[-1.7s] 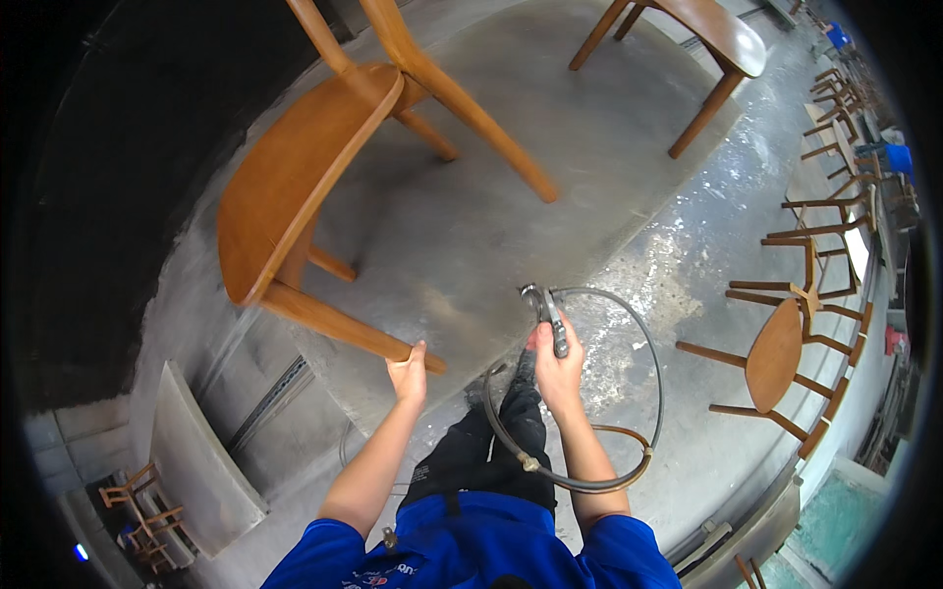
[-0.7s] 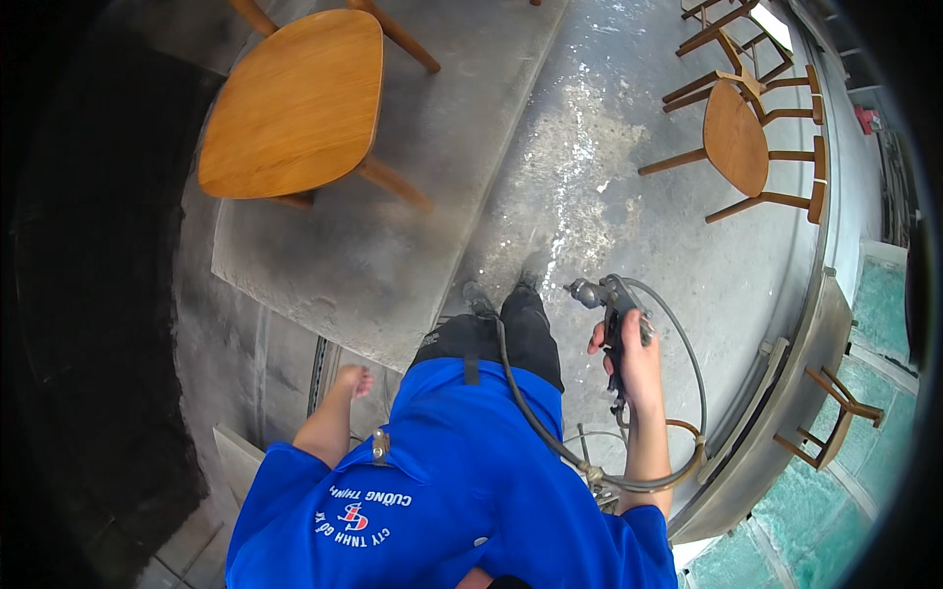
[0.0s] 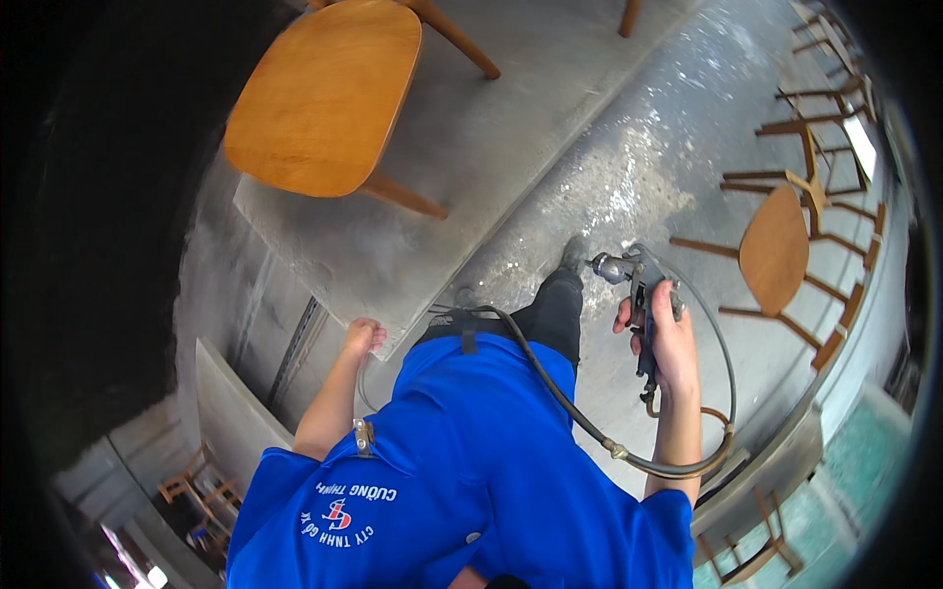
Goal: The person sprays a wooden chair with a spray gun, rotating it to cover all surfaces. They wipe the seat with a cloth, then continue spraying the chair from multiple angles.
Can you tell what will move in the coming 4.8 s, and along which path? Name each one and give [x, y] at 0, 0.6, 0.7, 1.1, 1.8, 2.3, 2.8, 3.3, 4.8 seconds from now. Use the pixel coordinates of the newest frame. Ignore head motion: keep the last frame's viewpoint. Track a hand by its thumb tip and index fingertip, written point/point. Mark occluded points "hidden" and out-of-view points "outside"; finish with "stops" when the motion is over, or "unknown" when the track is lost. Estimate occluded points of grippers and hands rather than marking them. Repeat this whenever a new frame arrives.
wooden chair: [327, 100] [327, 100] [327, 100] [327, 100] [341, 84] [276, 253] [301, 147] [301, 147] [310, 129]
metal spray gun: [637, 292] [694, 183] [721, 182] [863, 277] [888, 341] [801, 44] [507, 99] [509, 154] [405, 107]
spray gun hose: [611, 448] [720, 362] [730, 377] [806, 537] outside [810, 487] [800, 463] [813, 414] [766, 458]
left hand: [375, 324]/[379, 326] [388, 327]/[402, 330] [373, 310]/[391, 309] [300, 213]/[322, 196] [270, 181]/[288, 160] [279, 365]/[284, 337] [421, 213]/[438, 210] [409, 226]/[372, 190] [428, 222]/[394, 188]
right hand: [666, 274]/[634, 304] [698, 191]/[688, 209] [728, 194]/[711, 192] [882, 405]/[834, 274] unknown

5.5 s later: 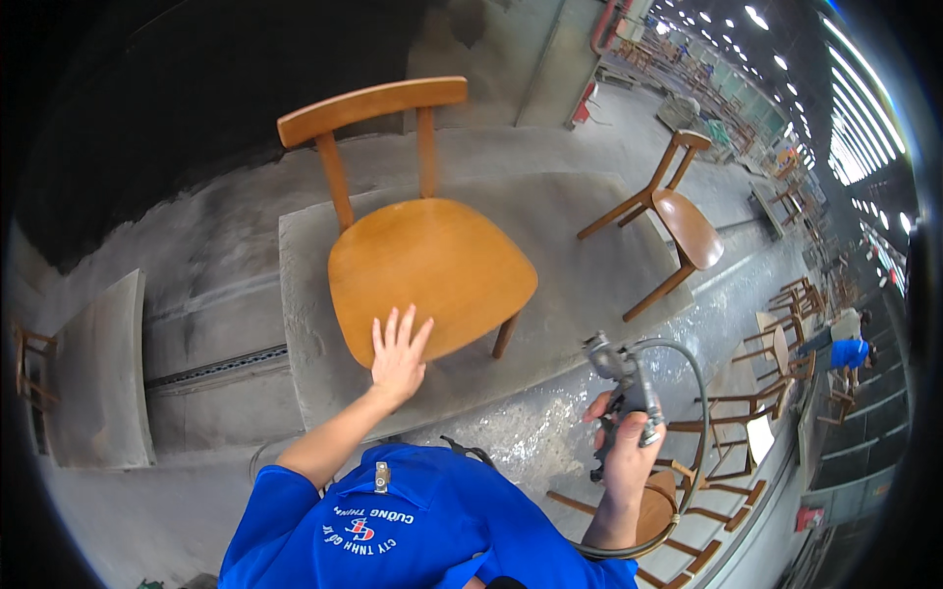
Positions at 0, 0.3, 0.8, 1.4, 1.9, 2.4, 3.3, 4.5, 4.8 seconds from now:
wooden chair: [424, 265] [419, 216] [423, 198] [405, 209] [369, 198] [351, 177] [397, 179] [472, 281] [484, 262]
metal spray gun: [625, 389] [639, 431] [664, 435] [679, 354] [649, 353] [595, 257] [529, 345] [559, 476] [577, 537]
spray gun hose: [641, 549] [600, 581] [581, 541] [681, 426] [669, 406] [622, 314] [572, 430] [529, 568] outside
left hand: [418, 364]/[426, 321] [395, 275]/[394, 218] [369, 199]/[346, 177] [346, 212]/[322, 199] [319, 183]/[298, 172] [306, 157]/[283, 149] [349, 144]/[329, 132] [480, 323]/[471, 300] [435, 287]/[422, 258]
right hand: [641, 417]/[616, 386] [666, 447]/[625, 440] [697, 440]/[654, 441] [698, 344]/[670, 359] [656, 343]/[646, 364] [612, 261]/[583, 271] [539, 349]/[522, 354] [568, 473]/[548, 485] [600, 537]/[564, 539]

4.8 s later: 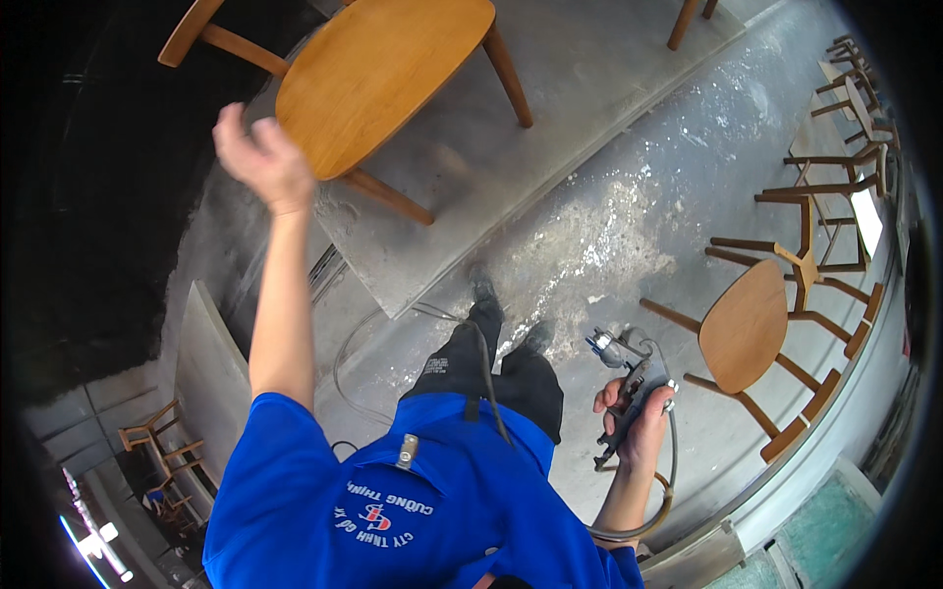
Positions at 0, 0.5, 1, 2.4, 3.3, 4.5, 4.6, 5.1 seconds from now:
metal spray gun: [634, 380] [542, 466] [390, 440] [217, 266] [132, 282] [200, 215] [223, 286] [268, 474]
spray gun hose: [611, 535] outside [396, 582] [274, 436] [181, 426] [224, 422] [231, 437] [241, 505]
left hand: [273, 127]/[243, 115] [353, 332]/[360, 333] [315, 325]/[322, 326] [303, 369]/[312, 370] [294, 327]/[303, 329] [305, 275]/[313, 277] [308, 274]/[316, 276] [307, 314]/[312, 318]
right hand: [666, 381]/[618, 384] [540, 498]/[548, 450] [378, 450]/[400, 436] [224, 286]/[210, 250] [149, 294]/[114, 268] [185, 244]/[219, 200] [204, 307]/[245, 268] [251, 504]/[291, 459]

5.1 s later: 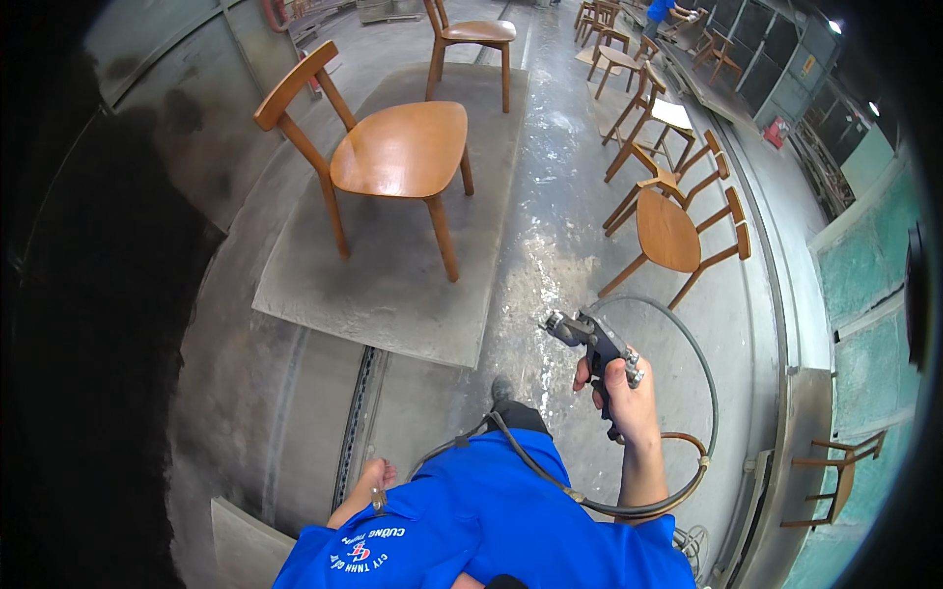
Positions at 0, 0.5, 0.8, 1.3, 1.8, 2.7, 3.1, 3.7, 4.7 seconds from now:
metal spray gun: [592, 346] [650, 237] [624, 207] [624, 254] [587, 333] [579, 547] outside outside outside
spray gun hose: [575, 496] [656, 361] [652, 323] [632, 370] [635, 392] [576, 461] [583, 531] outside outside
left hand: [383, 461]/[389, 463] [413, 415]/[415, 418] [505, 346]/[502, 340] [539, 380]/[534, 380] [510, 476]/[510, 483] [631, 464]/[632, 454] [614, 554]/[605, 542] outside outside
right hand: [614, 358]/[587, 338] [657, 241]/[639, 234] [624, 204]/[617, 213] [634, 233]/[616, 253] [579, 315]/[569, 336] [578, 555]/[584, 537] outside outside unknown

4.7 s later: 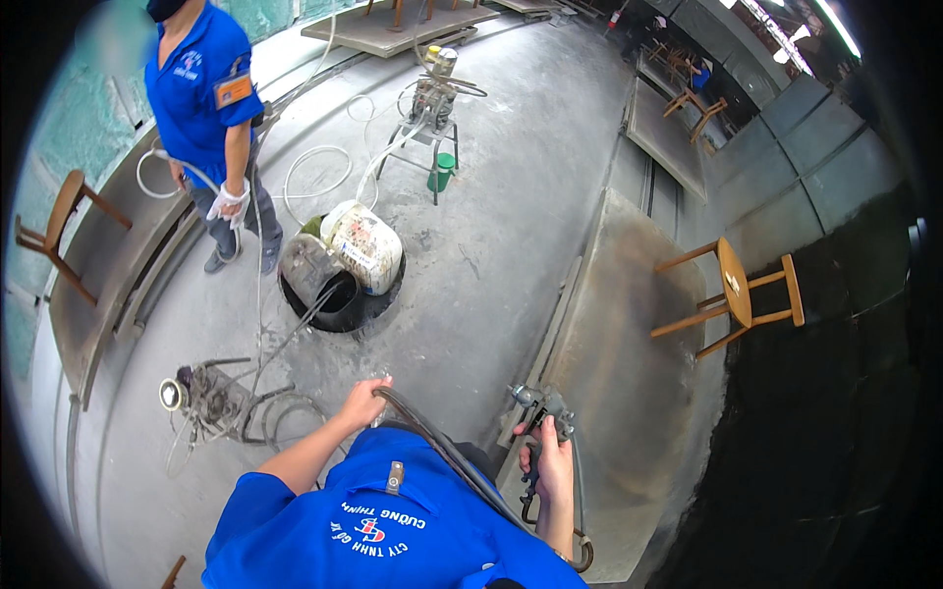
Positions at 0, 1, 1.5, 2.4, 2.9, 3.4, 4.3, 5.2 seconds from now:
metal spray gun: [544, 415] [643, 249] [664, 246] [671, 302] [661, 253] [701, 257] [707, 243] [697, 248]
spray gun hose: [464, 468] [576, 326] [592, 277] [640, 250] [643, 200] [667, 209] [674, 207] [674, 214]
wooden chair: [737, 287] [737, 287] [737, 287] [737, 287] [732, 298] [701, 288] stops
notched masking card: hidden [741, 281] [741, 281] [741, 281] [741, 281] [741, 281] [710, 272] [741, 277]
left hand: [389, 381]/[383, 398] [483, 270]/[468, 281] [523, 237]/[513, 240] [704, 282]/[694, 293] [710, 292]/[708, 299] [684, 249]/[672, 257] [703, 268]/[710, 276] [738, 271]/[738, 273]
right hand: [552, 417]/[531, 418] [646, 249]/[629, 257] [674, 246]/[654, 249] [677, 302]/[663, 300] [667, 250]/[653, 250] [713, 253]/[696, 263] [717, 239]/[702, 248] [708, 244]/[691, 254]

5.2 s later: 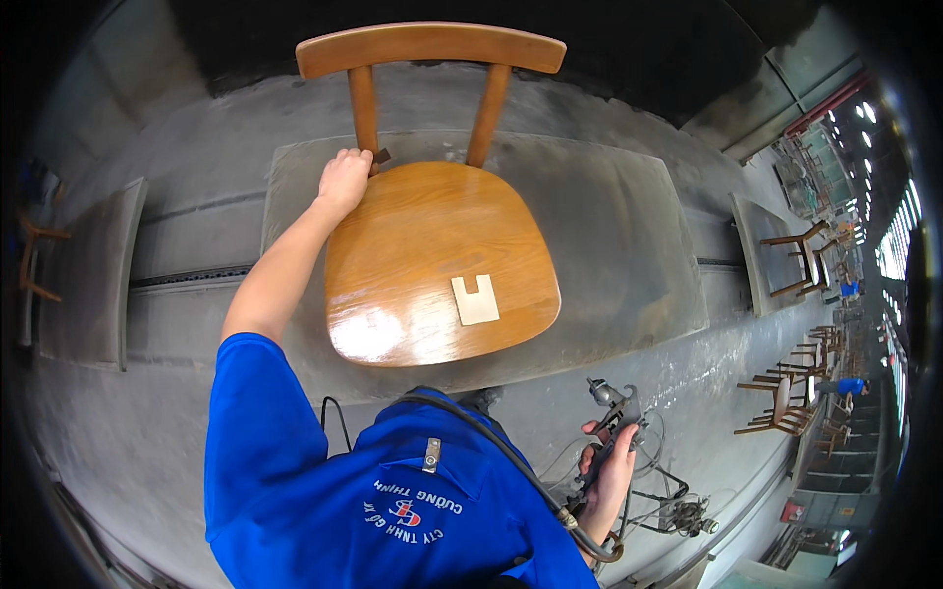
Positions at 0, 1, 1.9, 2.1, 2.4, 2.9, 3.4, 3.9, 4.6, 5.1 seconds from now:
metal spray gun: [611, 418] [612, 418] [608, 420] [609, 419] [611, 420] [610, 417] [606, 426] [602, 429] [624, 438] [661, 459]
spray gun hose: [516, 456] [530, 475] [520, 456] [522, 458] [522, 455] [508, 462] [513, 482] [513, 471] [514, 486] [519, 506]
wooden chair: [439, 243] [439, 243] [439, 243] [439, 243] [439, 243] [450, 238] [465, 142] [463, 89] [460, 121] [439, 159]
notched masking card: [376, 158] [398, 155] stops
notched masking card: [476, 300] [476, 294] [462, 152] [462, 151] [466, 154] [475, 152] [475, 152] [475, 152] [475, 152] hidden
left hand: [362, 169]/[363, 164] [464, 321]/[471, 292] [447, 145]/[449, 142] [447, 143]/[450, 142] [449, 151]/[453, 147] [429, 35]/[390, 34] [338, 13]/[301, 27] [397, 51]/[401, 56] [482, 37]/[454, 30] [504, 220]/[477, 207]
right hand: [638, 423]/[610, 415] [632, 422]/[601, 420] [628, 426]/[599, 424] [627, 425]/[599, 424] [628, 425]/[600, 422] [631, 423]/[603, 418] [618, 430]/[587, 423] [622, 432]/[594, 430] [646, 448]/[618, 437] [688, 469]/[660, 452]

